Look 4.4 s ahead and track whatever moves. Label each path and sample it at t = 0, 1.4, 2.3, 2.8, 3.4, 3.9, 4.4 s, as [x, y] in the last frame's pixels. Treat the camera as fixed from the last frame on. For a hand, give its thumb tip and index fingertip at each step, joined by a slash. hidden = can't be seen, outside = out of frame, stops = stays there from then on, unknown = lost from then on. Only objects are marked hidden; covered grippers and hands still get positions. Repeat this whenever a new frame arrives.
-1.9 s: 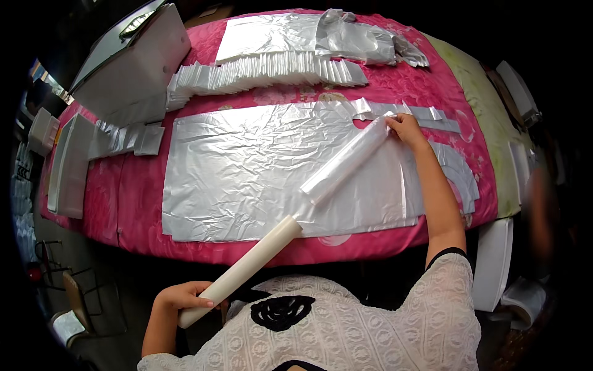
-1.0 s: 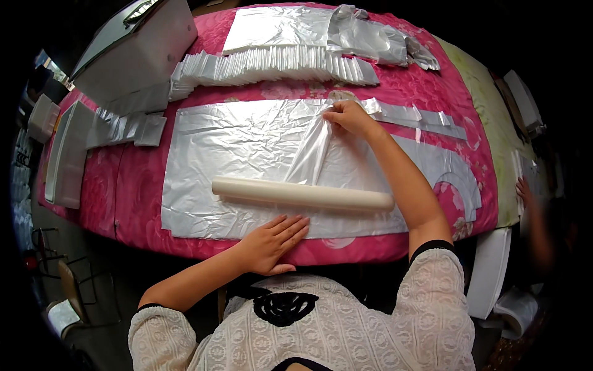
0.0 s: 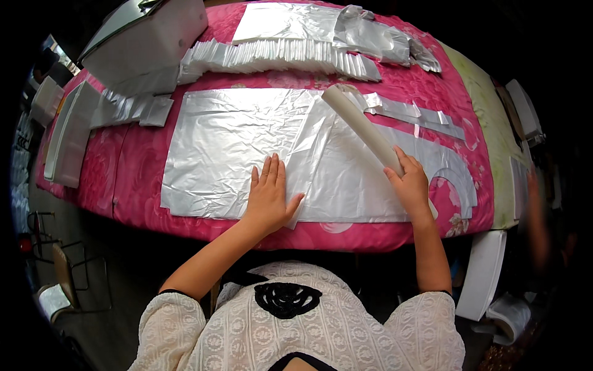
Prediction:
white plastic pipe: [372, 139] [350, 145] [308, 112] stops
thin translucent plastic apron: [301, 162] [305, 175] [303, 181] [302, 190] [304, 158] [304, 160] [306, 187]
left hand: [297, 194]/[281, 162] [309, 251]/[313, 207] [285, 248]/[304, 233] [285, 220]/[303, 192] [307, 210]/[302, 173] [295, 195]/[297, 178] [293, 222]/[302, 202]
right hand: [387, 171]/[397, 147] [361, 162]/[363, 137] [319, 209]/[299, 199] [318, 204]/[309, 194] [313, 172]/[318, 181] [318, 181]/[310, 159] [322, 202]/[310, 196]

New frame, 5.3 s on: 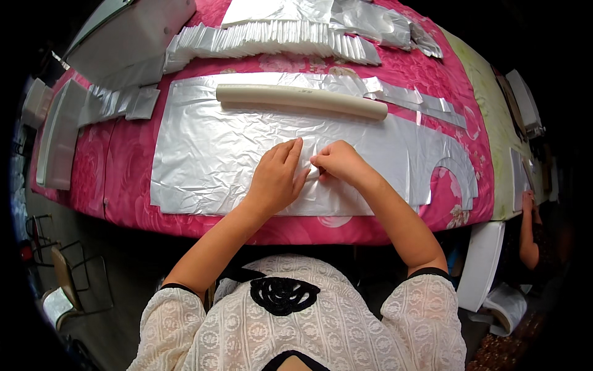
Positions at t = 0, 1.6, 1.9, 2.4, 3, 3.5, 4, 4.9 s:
white plastic pipe: [303, 98] [303, 98] [303, 98] [303, 98] [316, 149] [333, 155] [340, 161] [344, 167]
thin translucent plastic apron: [308, 162] [286, 166] [374, 48] [376, 54] stops
thin translucent plastic apron: [271, 142] [271, 142] [271, 142] [271, 142] [271, 142] [336, 149] [305, 141] [305, 142]
left hand: [305, 172]/[298, 138] [243, 221]/[240, 200] [249, 219]/[247, 196] [249, 219]/[247, 196] [321, 190]/[311, 141] [340, 196]/[338, 150] [346, 201]/[344, 156] [355, 213]/[353, 170]
right hand: [312, 159]/[318, 172] [302, 162]/[303, 159] [377, 52]/[379, 52] [358, 83]/[360, 70] [350, 189]/[349, 163] [449, 160]/[455, 152] [481, 116]/[479, 119] [375, 79]/[374, 68]

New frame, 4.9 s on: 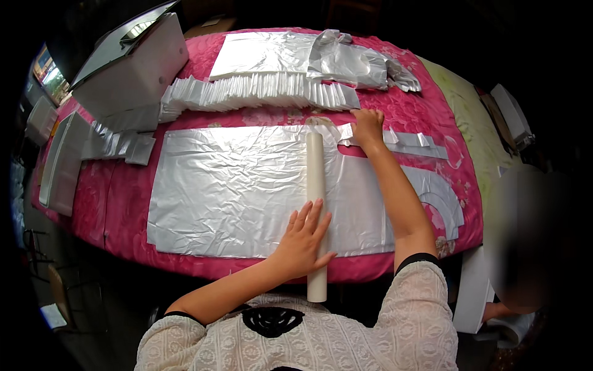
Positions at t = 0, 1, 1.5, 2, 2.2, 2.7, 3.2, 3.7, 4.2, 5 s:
white plastic pipe: [317, 213] [329, 212] [328, 213] [329, 217] [329, 217] [327, 218] [327, 215] [327, 215] [331, 218] [205, 210]
thin translucent plastic apron: [287, 189] [307, 193] [279, 197] [250, 192] [250, 193] [250, 193] [250, 189] [245, 190] [238, 191] [207, 195]
left hand: [332, 254]/[327, 214] [338, 246]/[339, 211] [258, 212]/[260, 201] [179, 194]/[176, 180] [228, 179]/[226, 158] [316, 227]/[313, 195] [316, 228]/[314, 196] [321, 227]/[317, 195] [328, 234]/[320, 195] [169, 261]/[167, 245]
right hand: [351, 124]/[350, 113] [435, 191]/[440, 191] [307, 279]/[305, 264] [328, 287]/[336, 281] unknown

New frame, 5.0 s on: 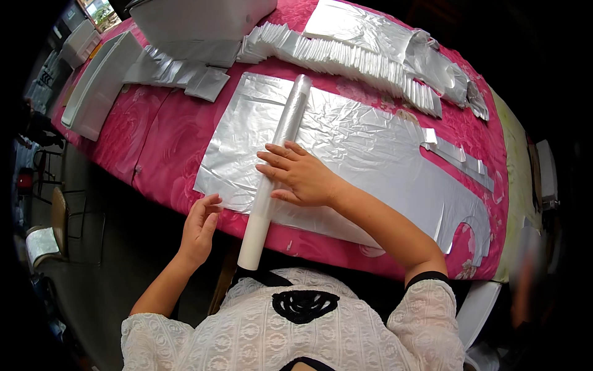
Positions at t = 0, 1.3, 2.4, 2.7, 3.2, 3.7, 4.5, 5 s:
white plastic pipe: [274, 169] [290, 163] [314, 184] [314, 187] [296, 225] [289, 230] [315, 219] [352, 197]
thin translucent plastic apron: [276, 153] [299, 134] [327, 160] [330, 159] [328, 198] [318, 205] [368, 191] [359, 186]
left hand: [216, 216]/[218, 197] [261, 215]/[281, 222] [303, 250]/[303, 223] [289, 218]/[305, 225] [278, 252]/[281, 260] [275, 262]/[274, 261] [288, 232]/[297, 206] [339, 273]/[357, 233]
right hand: [268, 193]/[262, 167] [275, 147]/[282, 133] [318, 154]/[321, 142] [317, 162]/[321, 151] [387, 141]/[392, 136] [362, 161]/[362, 167] [413, 144]/[413, 150] [387, 139]/[389, 142]

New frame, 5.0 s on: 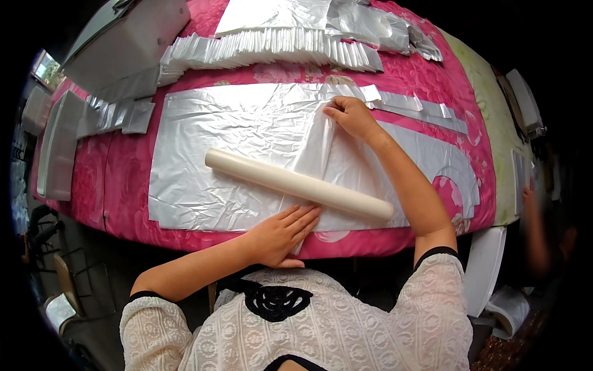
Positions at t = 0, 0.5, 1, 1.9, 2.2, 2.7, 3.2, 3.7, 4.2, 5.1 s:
white plastic pipe: [299, 184] [300, 183] [376, 144] [302, 119] stops
thin translucent plastic apron: [310, 169] [312, 170] [306, 181] [296, 195] [294, 201] [296, 206] [297, 199] [295, 169] [294, 170] [298, 191]
left hand: [307, 265]/[316, 219] [306, 271]/[316, 224] [305, 264]/[320, 224] [288, 260]/[305, 241] [285, 261]/[301, 248] [281, 247]/[295, 209] [281, 212]/[291, 193] [306, 221]/[296, 181] [293, 204]/[295, 172] [287, 206]/[294, 179]
right hand: [325, 111]/[330, 114] [313, 200]/[306, 177] [397, 175]/[399, 147] [319, 176]/[301, 159] [316, 225]/[298, 215] [315, 214]/[306, 205] [314, 209]/[308, 195] [307, 181]/[313, 190] [313, 191]/[301, 167] [317, 198]/[310, 190]

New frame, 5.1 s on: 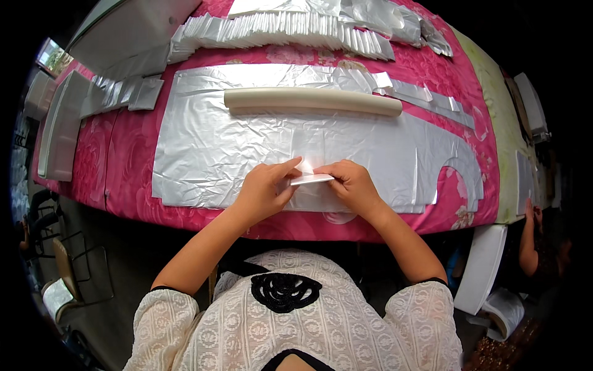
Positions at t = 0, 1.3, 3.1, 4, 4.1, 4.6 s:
white plastic pipe: [314, 99] [314, 99] [314, 99] [339, 129] [350, 148] [356, 161]
thin translucent plastic apron: [309, 168] [313, 159] [394, 56] [393, 50] stops
left hand: [295, 186]/[303, 159] [331, 187]/[307, 132] [243, 229]/[242, 207] [255, 224]/[252, 197] [272, 220]/[270, 188] [351, 187]/[351, 140]
right hand: [325, 179]/[319, 171] [320, 168]/[331, 161] [392, 53]/[396, 54] [367, 185]/[373, 148] [359, 202]/[373, 167] [400, 157]/[405, 136]

